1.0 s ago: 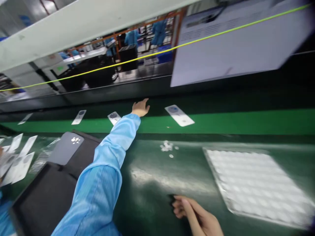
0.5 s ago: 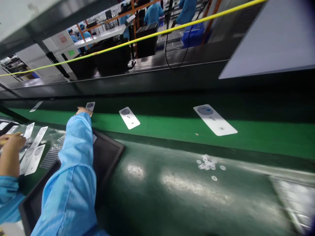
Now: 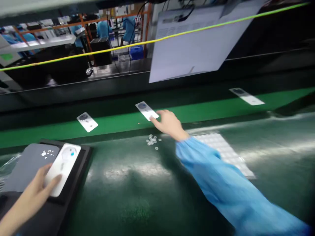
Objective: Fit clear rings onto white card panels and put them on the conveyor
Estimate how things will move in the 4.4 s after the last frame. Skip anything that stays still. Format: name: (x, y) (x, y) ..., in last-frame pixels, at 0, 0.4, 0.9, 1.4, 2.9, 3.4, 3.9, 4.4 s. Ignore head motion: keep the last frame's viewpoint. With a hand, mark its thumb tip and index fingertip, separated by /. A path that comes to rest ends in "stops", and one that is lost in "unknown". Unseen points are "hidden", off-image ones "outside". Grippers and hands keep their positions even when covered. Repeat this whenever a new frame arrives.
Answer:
white card panel: (63, 169) (57, 186) (64, 182) stops
white card panel: (147, 111) (142, 110) (147, 181) (148, 192) (153, 189) (149, 189) (144, 182) (165, 192)
left hand: (58, 173)/(53, 166) (68, 191)/(50, 165) (151, 165)/(147, 162) (153, 176)/(149, 173) (158, 175)/(151, 166) (156, 174)/(149, 164) (152, 166)/(143, 153) (171, 193)/(163, 177)
right hand: (151, 119)/(155, 118) (140, 108)/(143, 108) (153, 200)/(151, 201) (163, 187)/(154, 180) outside (159, 154)/(156, 154) outside (182, 198)/(173, 193)

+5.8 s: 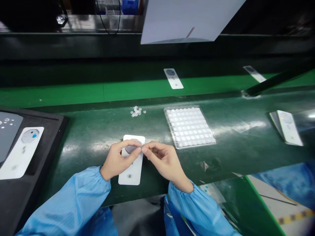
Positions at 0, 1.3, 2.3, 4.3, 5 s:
white card panel: (132, 160) (131, 166) (135, 156) (64, 85) (64, 85)
white card panel: (173, 78) (173, 78) (173, 78) (129, 77) (130, 161)
left hand: (140, 149)/(141, 147) (142, 150)/(141, 151) (140, 151)/(124, 123) (136, 76)/(126, 53) (132, 142)/(131, 142)
right hand: (142, 150)/(141, 152) (145, 151)/(143, 155) (141, 146)/(141, 151) (157, 143)/(147, 147) (136, 161)/(129, 156)

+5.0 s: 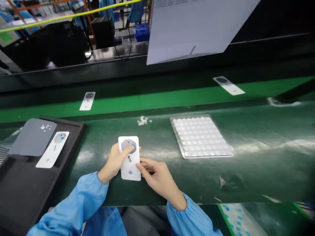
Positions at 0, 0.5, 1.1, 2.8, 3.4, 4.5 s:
white card panel: (129, 158) (126, 162) (125, 163) (130, 162) (124, 160) (130, 161)
left hand: (136, 146)/(136, 146) (136, 152)/(136, 154) (134, 156)/(136, 155) (137, 154)/(142, 152) (134, 151)/(138, 146) (146, 168)/(149, 160)
right hand: (138, 163)/(133, 159) (140, 155)/(132, 149) (137, 151)/(135, 151) unknown

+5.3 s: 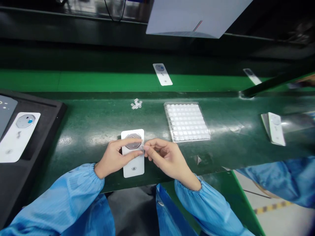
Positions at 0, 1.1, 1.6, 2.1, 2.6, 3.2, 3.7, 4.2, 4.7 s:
white card panel: (133, 153) (127, 151) (148, 145) (121, 23) stops
white card panel: (162, 74) (162, 74) (162, 74) (162, 74) (143, 112) (124, 148) (126, 151) (125, 153) (124, 151)
small clear ring: (143, 148) (135, 142) hidden hidden hidden hidden hidden hidden hidden
left hand: (141, 152)/(141, 142) (137, 147)/(122, 119) (130, 129)/(122, 117) unknown
right hand: (143, 146)/(143, 151) (135, 143)/(136, 140) (157, 140)/(147, 142) (153, 139)/(143, 143) (162, 135)/(153, 130) (135, 154)/(131, 159) (139, 140)/(131, 136) (137, 138)/(134, 140) unknown

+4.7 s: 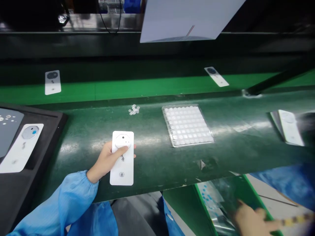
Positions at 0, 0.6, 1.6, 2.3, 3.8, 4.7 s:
white card panel: (122, 158) (126, 154) (127, 146) (129, 152) (132, 150) (133, 154)
small clear ring: hidden (134, 110) (127, 141) (129, 145) (124, 143) (123, 145)
left hand: (131, 146)/(132, 144) (130, 146)/(131, 144) (128, 146)/(127, 138) (129, 149)/(131, 147) (125, 150)/(109, 123) (124, 153)/(105, 123)

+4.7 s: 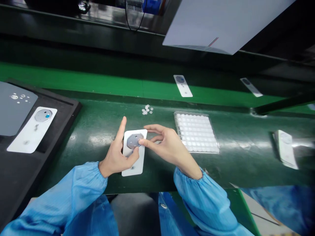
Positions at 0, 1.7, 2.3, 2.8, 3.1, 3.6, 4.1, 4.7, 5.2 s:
white card panel: (134, 152) (88, 72) stops
white card panel: (183, 85) hidden (135, 148) (130, 153) (132, 156) (135, 154) (126, 139) (122, 137) (134, 150)
small clear ring: hidden (145, 139) hidden hidden hidden hidden hidden (137, 170) (151, 161)
right hand: (136, 142)/(143, 141) (163, 132)/(162, 123) (145, 150)/(140, 150) (145, 146)/(137, 141) (143, 146)/(140, 143) (160, 139)/(157, 142) unknown

